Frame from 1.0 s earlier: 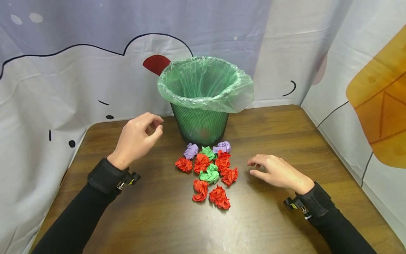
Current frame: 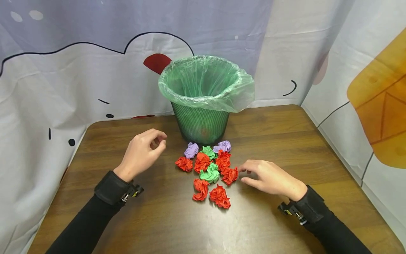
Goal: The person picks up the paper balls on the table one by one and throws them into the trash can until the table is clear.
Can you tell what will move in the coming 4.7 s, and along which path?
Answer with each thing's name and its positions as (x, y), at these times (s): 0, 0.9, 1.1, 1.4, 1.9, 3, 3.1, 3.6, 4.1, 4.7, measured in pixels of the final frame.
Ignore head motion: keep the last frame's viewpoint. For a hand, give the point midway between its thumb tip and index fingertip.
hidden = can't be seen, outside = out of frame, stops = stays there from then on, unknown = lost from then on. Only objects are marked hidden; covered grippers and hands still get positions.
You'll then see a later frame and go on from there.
red crumpled paper ball: (219, 197) (219, 197) (219, 199) (219, 199) (220, 200) (222, 170) (223, 164) (225, 129) (227, 93) (223, 60)
left hand: (163, 140) (166, 145) (166, 147) (167, 148) (169, 152) (169, 157) (170, 158) (171, 160) (172, 163) (172, 166)
right hand: (237, 176) (217, 196) (214, 198) (213, 199) (215, 198) (216, 169) (216, 163) (220, 131) (222, 94) (219, 63)

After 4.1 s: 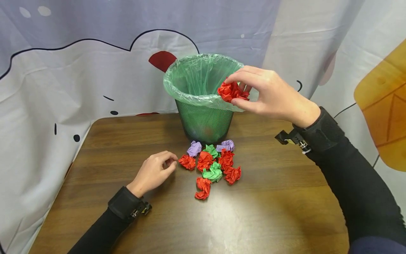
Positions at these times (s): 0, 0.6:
red crumpled paper ball: (232, 92) (229, 59)
right hand: (227, 93) (225, 62)

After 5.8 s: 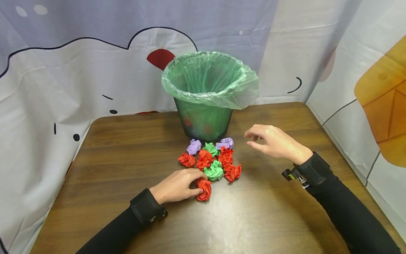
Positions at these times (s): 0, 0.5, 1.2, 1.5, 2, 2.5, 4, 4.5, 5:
red crumpled paper ball: (204, 190) (200, 186) (191, 159) (187, 139) (179, 101) (179, 66) hidden hidden hidden
left hand: (203, 184) (200, 181) (191, 156) (185, 137) (176, 98) (174, 65) (177, 57) (167, 81) (170, 104)
right hand: (243, 141) (242, 150) (241, 156) (241, 158) (240, 159) (240, 158) (238, 160) stops

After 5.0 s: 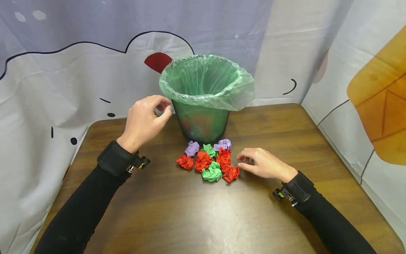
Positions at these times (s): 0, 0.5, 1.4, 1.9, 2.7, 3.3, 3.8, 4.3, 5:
red crumpled paper ball: (231, 174) (231, 174) (230, 171) (232, 171) (237, 169) (241, 155) (242, 143) (246, 116) (243, 75)
left hand: (168, 106) (170, 122) (174, 141) (176, 146) (175, 149) (176, 152) (176, 154) (177, 156) (177, 158)
right hand: (234, 163) (231, 165) (225, 169) (228, 170) (232, 168) (237, 155) (238, 143) (242, 118) (241, 76)

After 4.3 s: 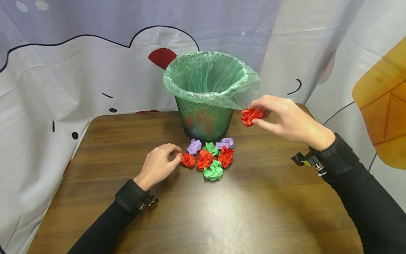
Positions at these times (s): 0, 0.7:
red crumpled paper ball: (251, 116) (250, 74)
right hand: (248, 117) (248, 74)

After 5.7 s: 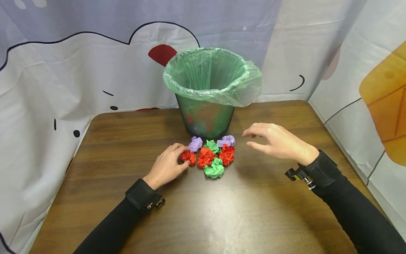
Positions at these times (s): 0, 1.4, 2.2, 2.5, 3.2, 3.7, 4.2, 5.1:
red crumpled paper ball: (188, 158) (186, 157) (181, 125) (180, 111) (177, 77) (179, 60) (180, 47) hidden
left hand: (187, 155) (184, 155) (177, 121) (176, 107) (173, 74) (175, 57) (177, 45) (179, 64)
right hand: (242, 142) (242, 151) (241, 155) (241, 155) (242, 155) stops

